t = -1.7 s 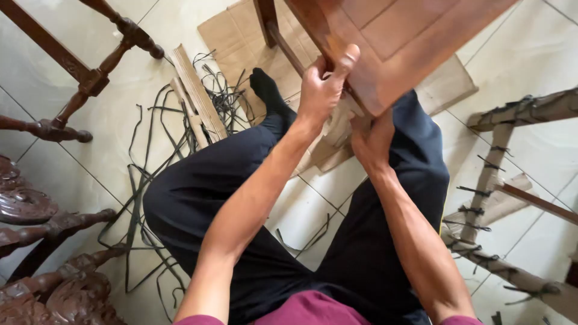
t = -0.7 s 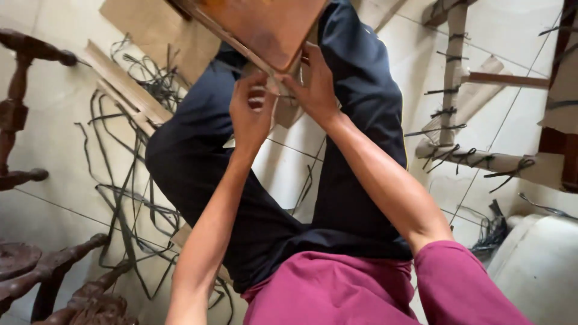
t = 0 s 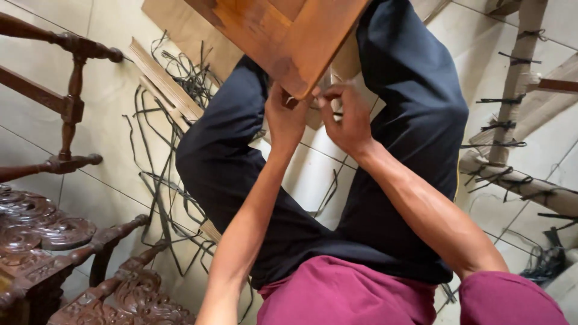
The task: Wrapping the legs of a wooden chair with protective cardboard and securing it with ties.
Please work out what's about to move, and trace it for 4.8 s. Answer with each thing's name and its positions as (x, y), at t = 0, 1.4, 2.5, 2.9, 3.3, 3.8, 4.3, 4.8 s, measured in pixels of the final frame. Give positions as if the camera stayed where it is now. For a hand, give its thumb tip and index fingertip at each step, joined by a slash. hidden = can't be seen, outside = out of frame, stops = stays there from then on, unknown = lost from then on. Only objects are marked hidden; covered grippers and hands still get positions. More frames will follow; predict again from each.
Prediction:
short black plastic tie: (316, 99) (285, 69) (288, 71) (288, 77) (306, 92) (303, 101) (315, 119) (311, 106)
left hand: (314, 90)/(300, 77) (294, 81)/(284, 69) (284, 48)/(286, 36) (282, 58)/(283, 59) (285, 69)/(286, 64) (289, 92)/(291, 82) (302, 110)/(305, 107) (314, 113)/(315, 115)
right hand: (318, 99)/(332, 90) (450, 96)/(436, 100) (312, 71)/(316, 70) (312, 77)/(337, 52) (333, 84)/(333, 84) (345, 98)/(344, 103) (320, 134)/(322, 136) (312, 142)/(312, 138)

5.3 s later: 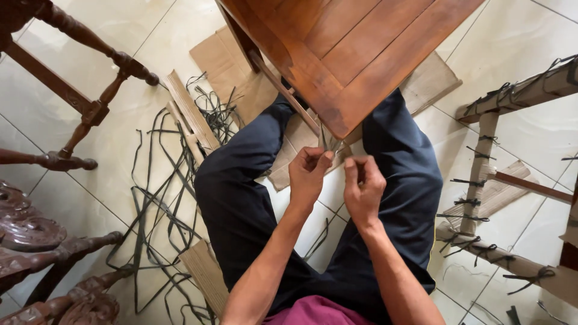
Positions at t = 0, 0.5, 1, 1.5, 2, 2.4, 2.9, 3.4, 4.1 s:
left hand: (329, 154)/(325, 154) (330, 158)/(328, 157) (326, 157)/(327, 156) (310, 146)/(318, 147) (323, 143)/(326, 152) (325, 153)/(326, 147) (327, 153)/(325, 151) (311, 139)/(310, 139) (317, 147)/(313, 144)
right hand: (348, 161)/(349, 166) (328, 147)/(331, 147) (343, 150)/(342, 143) (339, 150)/(339, 148) (337, 149)/(341, 147) (337, 153)/(336, 149) (337, 154)/(341, 147) (350, 145)/(353, 139) (340, 151)/(339, 152)

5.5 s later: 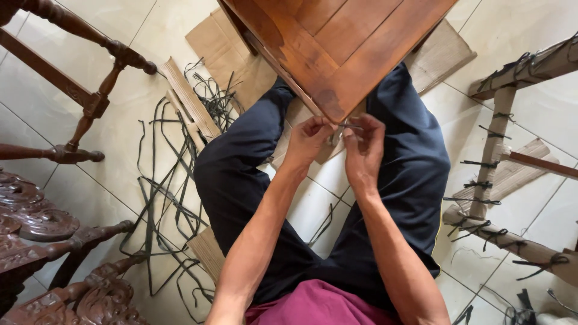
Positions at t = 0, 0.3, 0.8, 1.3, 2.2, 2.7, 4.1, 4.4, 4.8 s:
short black plastic tie: (341, 126) (335, 129) (336, 128) (333, 126) (332, 128) (330, 125) (309, 112) stops
left hand: (333, 126)/(333, 124) (332, 127)/(333, 123) (331, 128)/(334, 126) (330, 126)/(332, 128) (328, 128)/(329, 122) (325, 125)/(328, 128) (298, 137)/(303, 132) (243, 192)/(247, 183) (218, 216)/(215, 212)
right hand: (347, 130)/(354, 123) (346, 131)/(344, 124) (342, 126)/(346, 122) (337, 128)/(338, 123) (338, 125)/(336, 120) (337, 128)/(338, 125) (336, 143)/(340, 139) (318, 181)/(320, 178) (321, 184)/(323, 183)

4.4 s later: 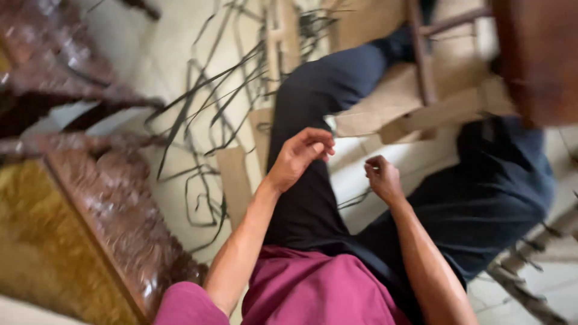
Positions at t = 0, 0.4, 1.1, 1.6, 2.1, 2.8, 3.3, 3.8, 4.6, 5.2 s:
short black plastic tie: hidden (259, 131) (266, 134) (270, 137) (236, 122) (340, 162) (527, 144) (498, 134) (450, 118) (449, 123)
left hand: (317, 142)/(324, 134) (254, 149)/(252, 144) (274, 138)/(273, 137) (270, 144)/(270, 140) (222, 125)/(224, 119) (321, 148)/(330, 145) (393, 116)/(396, 107) (448, 89)/(457, 83) (436, 126)/(435, 125) (438, 139)/(441, 136)
right hand: (367, 166)/(369, 163) (365, 169)/(366, 169) (351, 178)/(352, 178) (347, 176)/(347, 176) (349, 172)/(349, 171) (356, 174)/(344, 175) (533, 151)/(521, 156) (484, 90)/(491, 81) (468, 141)/(472, 139) (462, 134)/(470, 129)

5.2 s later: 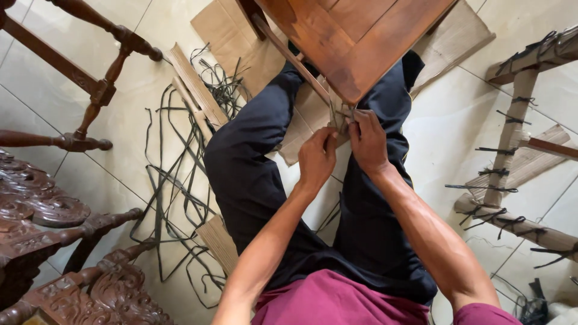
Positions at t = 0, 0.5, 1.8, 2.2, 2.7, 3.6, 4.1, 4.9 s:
left hand: (332, 135)/(334, 131) (341, 137)/(341, 135) (335, 135)/(333, 133) (327, 132)/(327, 127) (337, 125)/(333, 117) (339, 122)/(336, 121) (342, 120)/(342, 118) (325, 111)/(325, 111)
right hand: (351, 121)/(353, 115) (344, 128)/(338, 117) (349, 123)/(352, 120) (345, 120)/(354, 120) (342, 127)/(348, 121) (347, 128)/(344, 122) (346, 124)/(350, 123) (356, 119)/(357, 122)

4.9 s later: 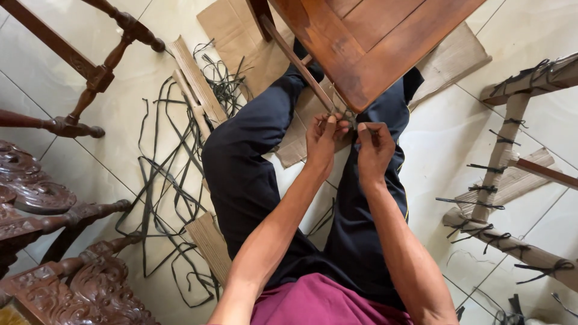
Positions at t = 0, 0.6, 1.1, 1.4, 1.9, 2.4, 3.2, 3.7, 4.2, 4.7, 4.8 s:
left hand: (332, 117)/(332, 117) (335, 120)/(333, 116) (341, 118)/(337, 117) (345, 124)/(339, 119) (337, 119)/(337, 116) (342, 119)/(340, 116) (341, 118)/(339, 117) (339, 118)/(339, 116) (346, 117)/(343, 115) (343, 118)/(345, 121) (344, 120)/(345, 123)
right hand: (362, 127)/(362, 130) (365, 129)/(365, 132) (363, 130)/(363, 133) (363, 130)/(363, 131) (376, 112)/(375, 116) (361, 120)/(369, 108) (362, 120)/(361, 117) (364, 117)/(362, 112) (362, 114)/(363, 119) (347, 128)/(345, 132) (346, 128)/(345, 132)

